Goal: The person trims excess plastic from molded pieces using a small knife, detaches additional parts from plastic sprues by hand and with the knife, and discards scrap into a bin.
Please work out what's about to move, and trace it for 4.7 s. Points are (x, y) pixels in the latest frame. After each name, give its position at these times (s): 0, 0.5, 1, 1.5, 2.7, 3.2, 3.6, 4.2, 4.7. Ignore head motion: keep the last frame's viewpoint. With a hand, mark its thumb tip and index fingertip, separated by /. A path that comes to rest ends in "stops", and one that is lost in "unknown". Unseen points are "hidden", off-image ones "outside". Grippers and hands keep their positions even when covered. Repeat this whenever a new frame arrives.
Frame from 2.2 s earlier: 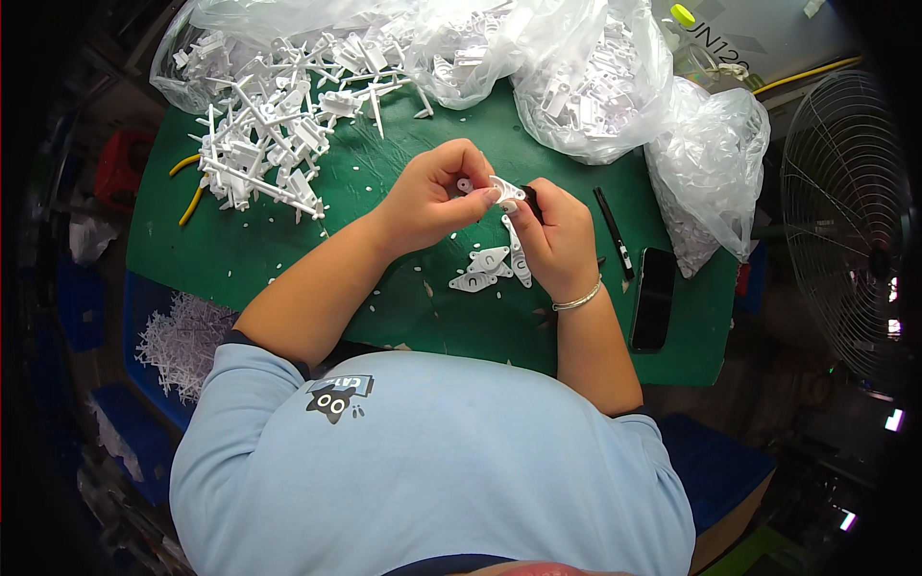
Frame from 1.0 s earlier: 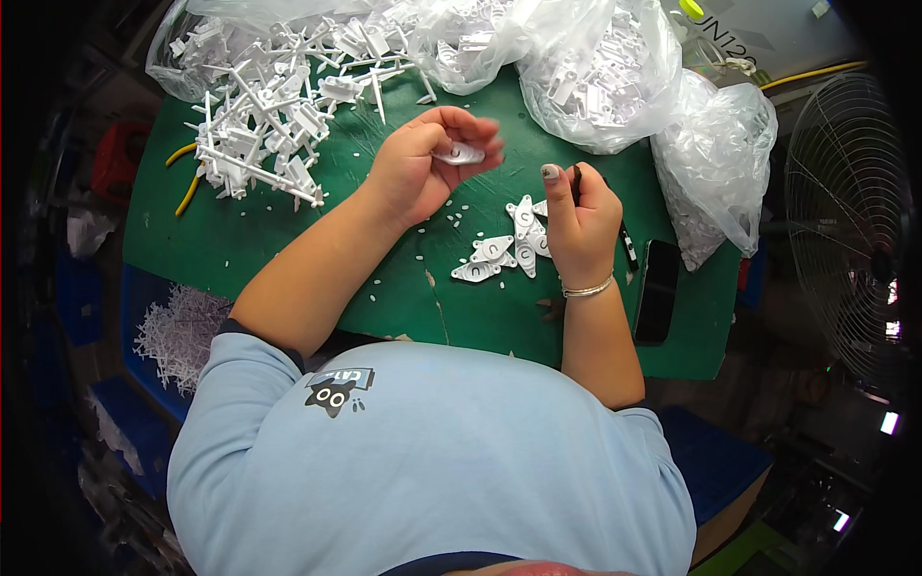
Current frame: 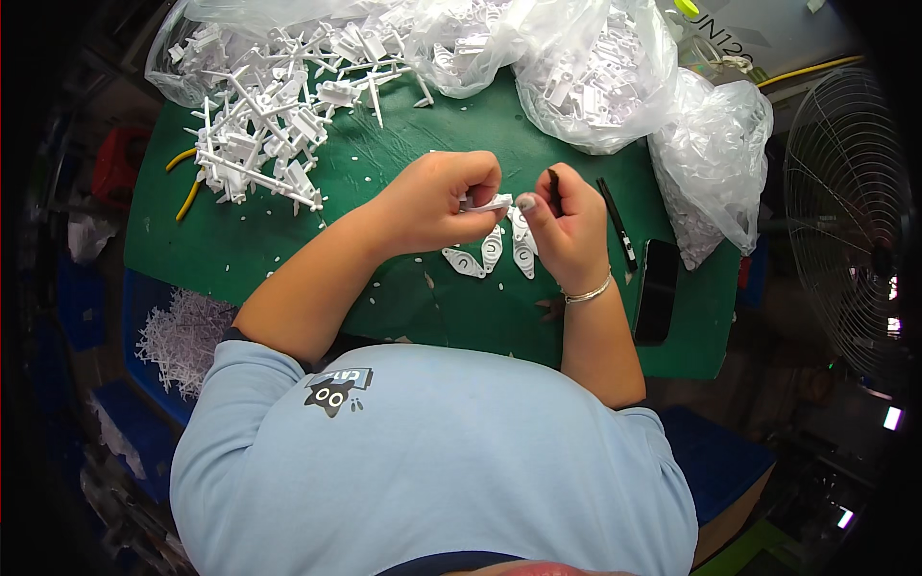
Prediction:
small black knife: (555, 190) (525, 202) (520, 200) (574, 173) hidden (542, 195) (556, 191) (537, 196) (527, 194)
white diamond-shaped plastic piece: (488, 204) (492, 199) (494, 200) (448, 142) (513, 159) stops
white diamond-shaped plastic piece: (519, 220) (519, 220) (519, 220) (519, 220) hidden (503, 188) (499, 202) (493, 173) (496, 176)
left hand: (486, 215)/(472, 201) (491, 212)/(485, 189) (490, 207)/(478, 193) (474, 149)/(485, 131) (518, 235)/(521, 227) (501, 184)/(511, 184) (502, 208)/(504, 209) (498, 167)/(499, 156) (496, 167)/(496, 158)
right hand: (514, 196)/(547, 203) (497, 211)/(519, 213) (498, 207)/(523, 221) (548, 171)/(558, 202) (582, 167)/(574, 200) (504, 204)/(535, 201) (506, 201)/(543, 199) (502, 197)/(530, 194) (503, 194)/(527, 213)

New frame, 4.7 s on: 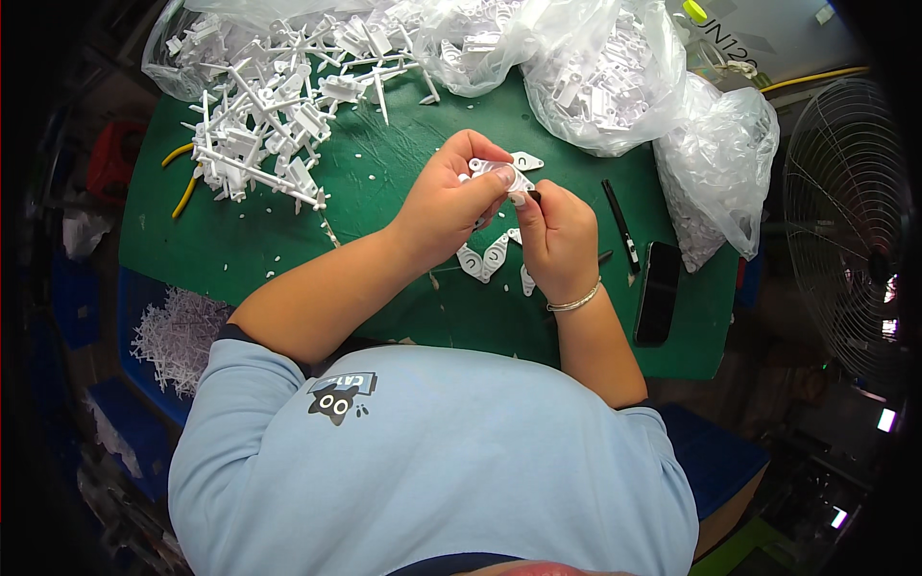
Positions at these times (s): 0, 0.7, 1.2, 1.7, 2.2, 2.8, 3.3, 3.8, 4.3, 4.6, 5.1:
small black knife: (534, 196) (605, 181) (594, 182) (557, 191) (545, 200) (540, 205) (559, 200) (538, 189) (543, 183) stops
white diamond-shaped plastic piece: (524, 161) (524, 161) (526, 156) (520, 183) (516, 193) (510, 199) (505, 173) (427, 87) (480, 7) hidden hidden
clear plastic bag of white parts: (468, 45) (468, 45) (468, 45) (468, 45) (468, 45) (468, 45) (468, 45) (468, 45) (468, 45) (489, 22) (485, 25)
left hand: (506, 168)/(504, 158) (485, 139)/(491, 131) (507, 163)/(510, 150) (503, 174)/(512, 173) (498, 184)/(511, 186) (492, 189)/(507, 192) (492, 170)/(507, 169) (417, 73)/(433, 72) outside outside (436, 16)/outside
right hand: (511, 195)/(534, 214) (585, 167)/(582, 203) (565, 170)/(573, 199) (520, 191)/(550, 199) (512, 202)/(548, 212) (508, 207)/(544, 225) (517, 198)/(554, 217) (502, 203)/(547, 209) (511, 190)/(548, 199) (512, 189)/(546, 200) unknown

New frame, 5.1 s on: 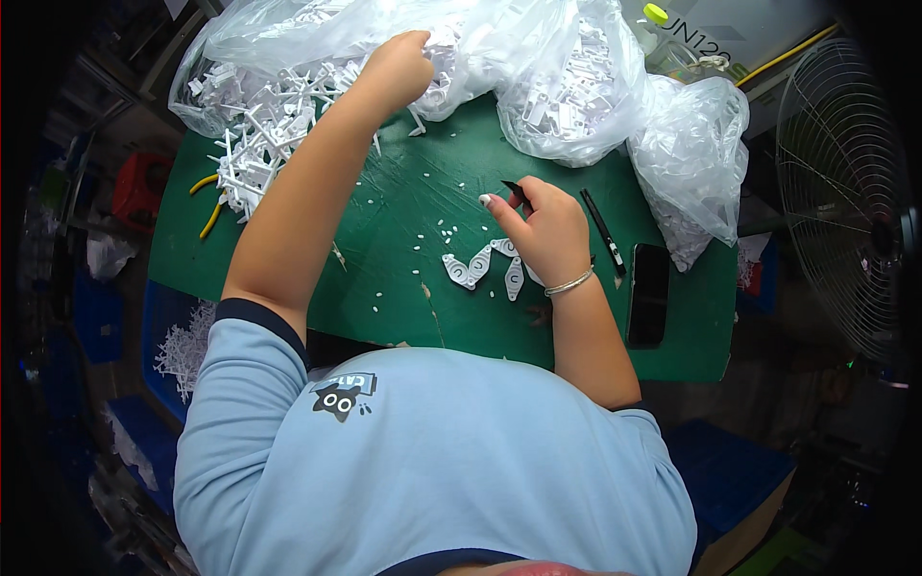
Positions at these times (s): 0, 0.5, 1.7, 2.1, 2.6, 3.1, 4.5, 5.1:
small black knife: (517, 193) (516, 192) (553, 181) (533, 191) (505, 220) (501, 223) (510, 207) (505, 216)
white diamond-shaped plastic piece: (457, 271) (457, 271) (470, 283) hidden hidden hidden (437, 231) (439, 245)
white diamond-shaped plastic piece: (480, 264) (480, 264) (483, 260) (480, 208) (477, 221) (475, 224) (454, 190) (465, 203)
left hand: (417, 57)/(422, 40) (416, 133)/(413, 121) (482, 262)/(473, 237) (485, 216)/(486, 222) (477, 210)/(475, 231) (474, 207)/(474, 230) (462, 187)/(468, 181) (471, 195)/(474, 192)

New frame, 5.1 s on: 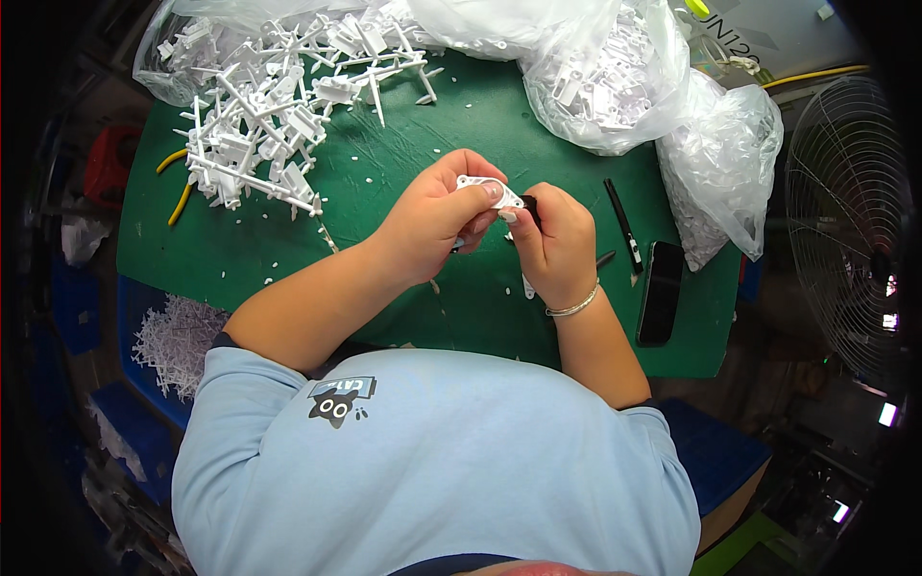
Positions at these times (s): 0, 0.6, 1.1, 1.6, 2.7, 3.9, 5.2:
small black knife: (532, 209) (526, 209) (530, 209) hidden (544, 204) (571, 183) (569, 182)
white diamond-shaped plastic piece: (458, 242) (462, 247) (462, 229) (450, 208) (472, 179) (444, 194) (475, 194)
white diamond-shaped plastic piece: (491, 193) (487, 195) (481, 186) (473, 189) hidden hidden hidden
white diamond-shaped plastic piece: (521, 237) (521, 237) (521, 237) (521, 237) (507, 200) (479, 167) hidden
white diamond-shaped plastic piece: (527, 287) (527, 287) (527, 287) (527, 287) (527, 287) (527, 287) (513, 219)
left hand: (498, 184)/(498, 179) (499, 185)/(502, 186) (484, 178)/(489, 178) (468, 167)/(480, 157) (503, 190)/(516, 189) (477, 142)/(504, 145) (504, 225)/(509, 218)
right hand: (498, 209)/(529, 218) (498, 214)/(521, 226) (500, 209)/(526, 226) (581, 162)/(580, 177) (507, 212)/(537, 204) (531, 181)/(564, 204) (538, 188)/(557, 176)

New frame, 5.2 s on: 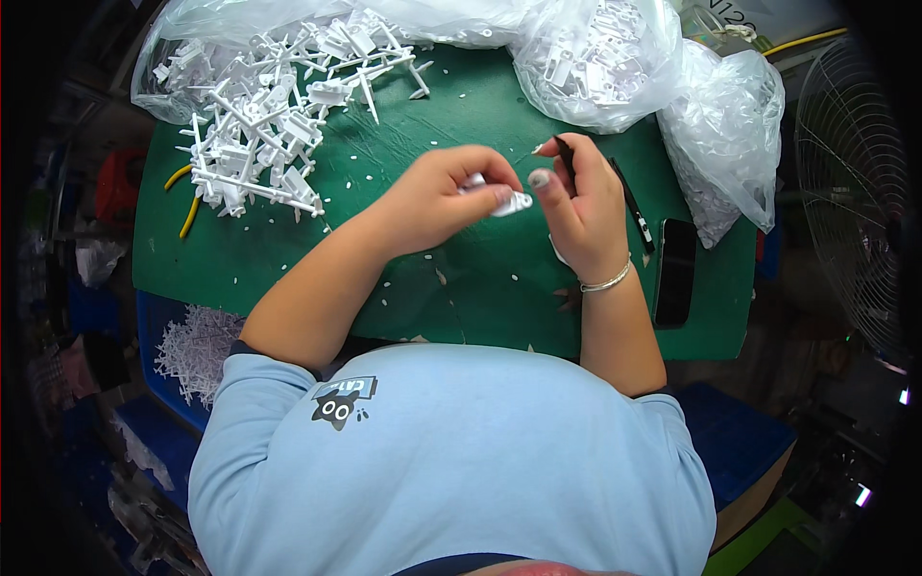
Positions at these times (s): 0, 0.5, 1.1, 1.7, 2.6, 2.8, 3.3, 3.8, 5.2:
small black knife: (566, 161) (535, 195) (526, 196) (529, 172) (629, 141) (620, 140) (538, 184) (553, 180) (528, 186)
white diamond-shaped plastic piece: (473, 181) (452, 175) (450, 168) hidden hidden hidden hidden hidden hidden
white diamond-shaped plastic piece: (510, 203) (500, 195) (497, 190) hidden hidden hidden hidden hidden hidden
white diamond-shaped plastic piece: (558, 252) hidden hidden hidden (574, 256) (551, 242) (485, 178) (475, 136) (479, 165)
left hand: (504, 210)/(510, 203) (490, 187)/(501, 183) (492, 177)/(502, 175) outside (554, 258)/(565, 240) (533, 243)/(544, 229) (477, 187)/(471, 174) (487, 148)/(476, 129) (473, 147)/(488, 143)
right hand: (533, 170)/(554, 157) (497, 210)/(531, 203) (496, 207)/(533, 212) (497, 183)/(550, 197) (623, 125)/(608, 162) (609, 127)/(600, 161) (501, 200)/(537, 196) (502, 198)/(544, 188) (501, 190)/(534, 205)

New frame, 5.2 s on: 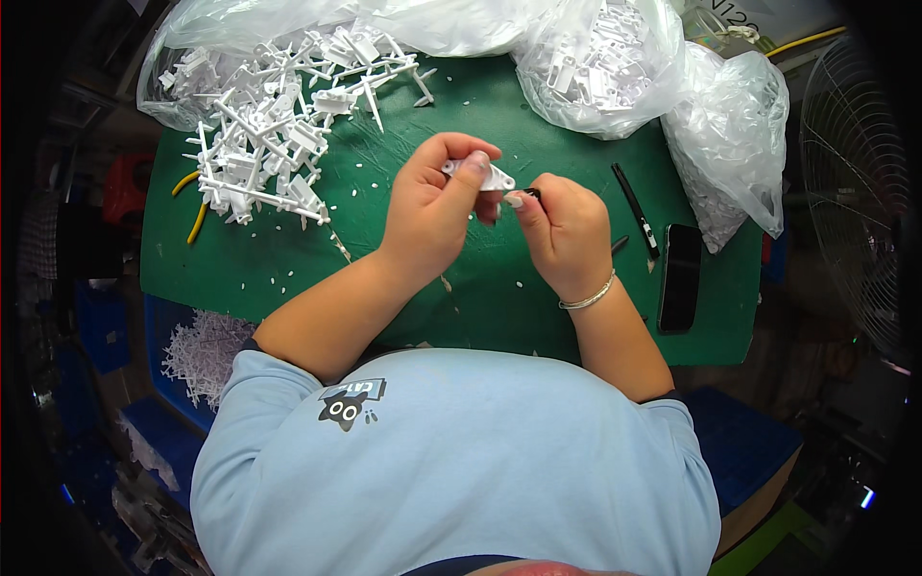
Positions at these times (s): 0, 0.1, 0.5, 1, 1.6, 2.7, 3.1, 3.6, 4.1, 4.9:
small black knife: (532, 194) (550, 193) (549, 189) (547, 185) (545, 179) (537, 188) (532, 179) (527, 177) (533, 172) (546, 172)
white diamond-shaped plastic piece: (483, 174) (470, 160) hidden hidden hidden hidden hidden hidden hidden hidden
white diamond-shaped plastic piece: (584, 251) (584, 251) (584, 251) (553, 217) (495, 159) (485, 155) (435, 122) hidden hidden hidden
left hand: (477, 156)/(491, 152) (461, 138)/(481, 136) (529, 204)/(542, 195) (567, 231)/(574, 226) (501, 149)/(498, 139) (487, 146)/(481, 135) (432, 109)/(432, 96) outside outside (365, 95)/(365, 82)
right hand: (505, 199)/(538, 213) (514, 193)/(548, 205) (645, 141)/(624, 171) (660, 150)/(629, 168) (511, 185)/(545, 192) (511, 187)/(545, 204) (513, 196)/(544, 201) (519, 191)/(540, 192) (518, 186)/(544, 189) (520, 176)/(550, 185)

